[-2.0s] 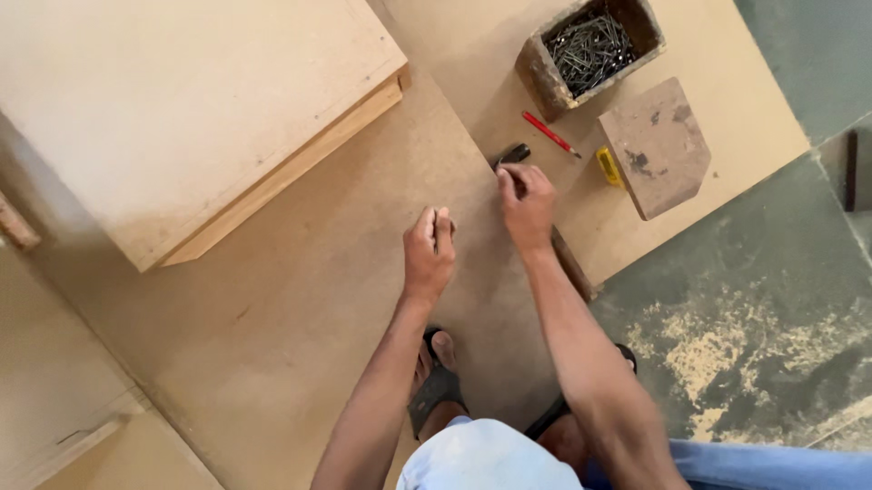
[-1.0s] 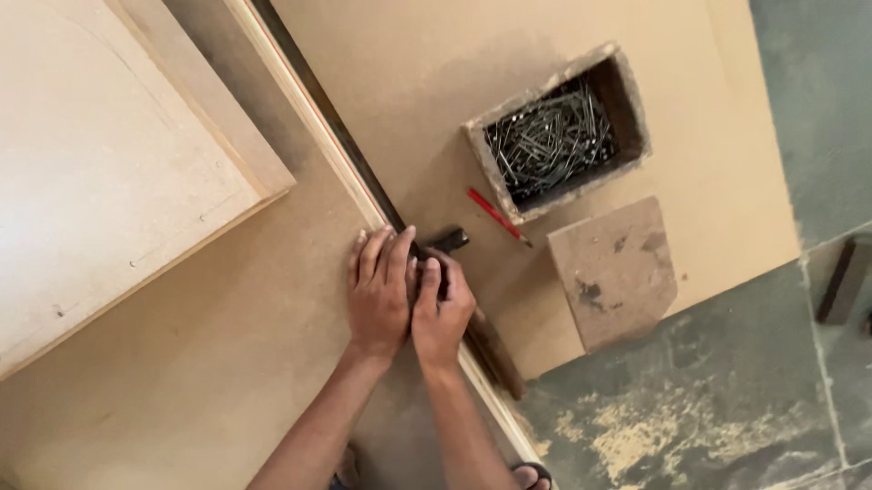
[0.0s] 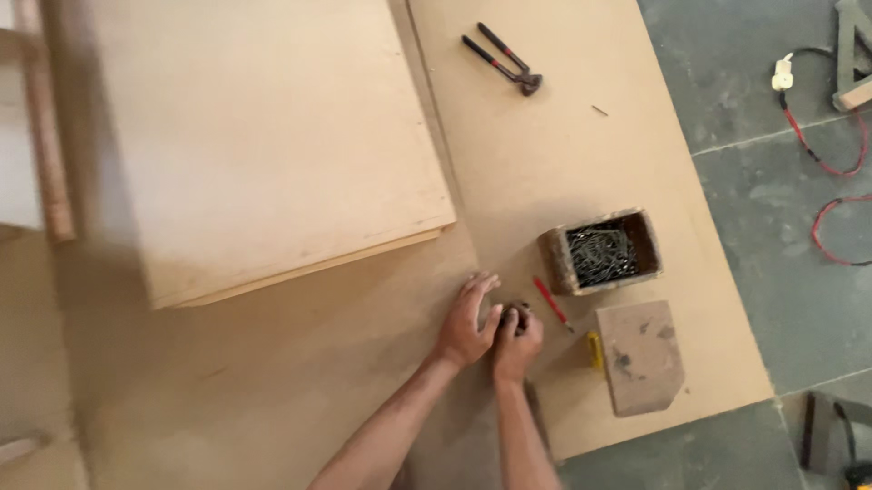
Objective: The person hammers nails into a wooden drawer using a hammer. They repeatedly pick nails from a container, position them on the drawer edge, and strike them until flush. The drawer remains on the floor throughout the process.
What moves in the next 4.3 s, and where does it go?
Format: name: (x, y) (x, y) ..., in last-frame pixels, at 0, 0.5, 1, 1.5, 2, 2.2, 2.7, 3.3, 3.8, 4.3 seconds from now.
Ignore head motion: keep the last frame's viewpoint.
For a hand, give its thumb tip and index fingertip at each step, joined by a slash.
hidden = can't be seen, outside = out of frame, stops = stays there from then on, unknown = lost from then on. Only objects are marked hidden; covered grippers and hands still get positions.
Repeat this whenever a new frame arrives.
left hand: (496, 308)/(492, 279) (463, 321)/(459, 293) (380, 164)/(364, 129) (417, 171)/(377, 122) (434, 176)/(392, 128) (445, 171)/(403, 125) (451, 187)/(398, 136) (457, 193)/(397, 139) (449, 203)/(390, 140) (441, 186)/(379, 149)
right hand: (514, 311)/(515, 307) (512, 299)/(511, 303) (537, 217)/(566, 198) (553, 202)/(582, 186) (575, 209)/(606, 200) (586, 206)/(620, 196) (576, 223)/(616, 196) (571, 203)/(616, 176) (576, 196)/(618, 170) (603, 206)/(616, 193)

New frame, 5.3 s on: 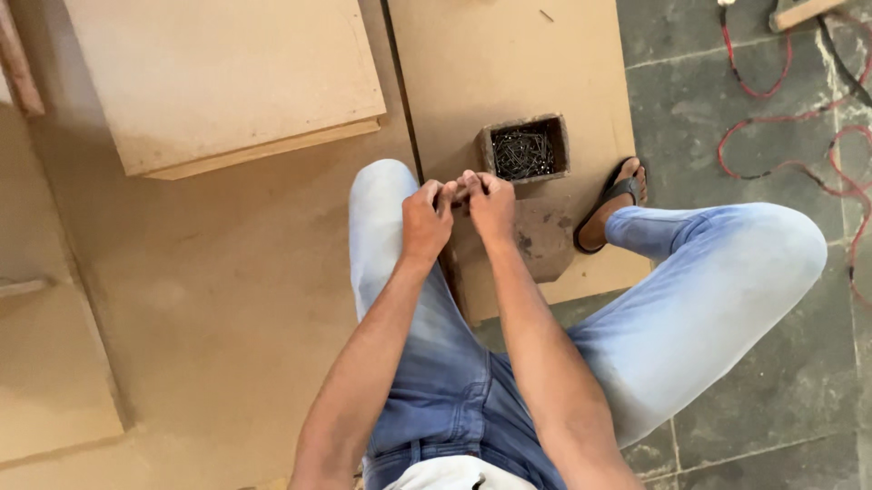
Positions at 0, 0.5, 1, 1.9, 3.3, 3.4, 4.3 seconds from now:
small bunch of nails: (451, 196) (416, 196) (418, 196) (416, 199) (426, 209) (398, 197) (351, 63)
left hand: (451, 184)/(444, 196) (416, 187)/(419, 192) (415, 185)/(413, 176) (424, 182)/(421, 197) (415, 181)/(416, 212) (403, 179)/(410, 192) (354, 65)/(348, 40)
right hand: (468, 176)/(461, 185) (449, 186)/(444, 178) (448, 192)/(440, 189) (465, 189)/(459, 186) (449, 187)/(445, 177) (442, 181)/(444, 158) (399, 102)/(411, 80)

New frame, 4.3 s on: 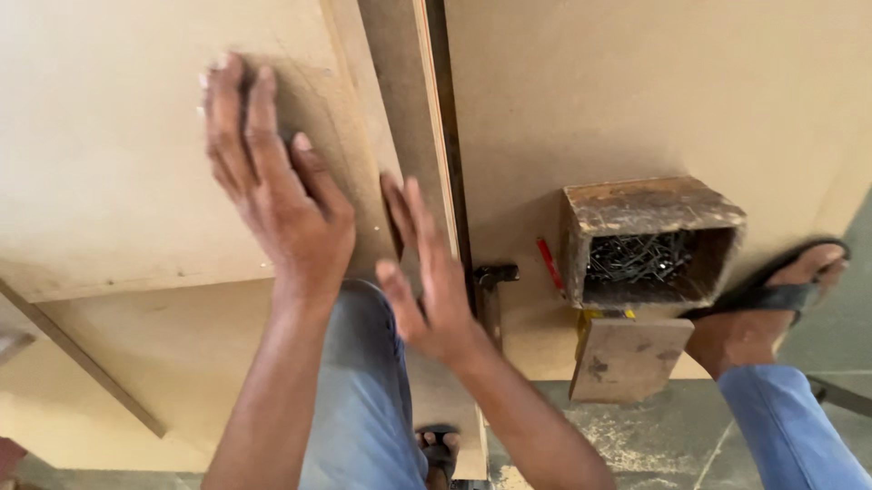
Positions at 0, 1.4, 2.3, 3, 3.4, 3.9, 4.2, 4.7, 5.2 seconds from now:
wooden box of nails: (651, 245) (651, 245) (651, 245) (651, 245) (651, 245) (649, 296) (715, 254) (648, 455) (648, 455)
small bunch of nails: (278, 139) (262, 142) (255, 148) (257, 157) (250, 175) (318, 202) (291, 173) (324, 264) (355, 350)
left hand: (289, 133)/(261, 77) (272, 141)/(247, 88) (269, 144)/(235, 82) (269, 158)/(240, 105) (264, 177)/(239, 125) (327, 195)/(298, 150) (315, 189)/(277, 146) (303, 173)/(262, 125) (356, 360)/(355, 324)
right hand: (380, 264)/(417, 178) (354, 136)/(349, 42) (403, 335)/(433, 251) (401, 348)/(445, 265) (533, 277)/(590, 247) (563, 273)/(703, 242) (634, 212)/(814, 183) (499, 287)/(502, 272) (439, 411)/(439, 400)

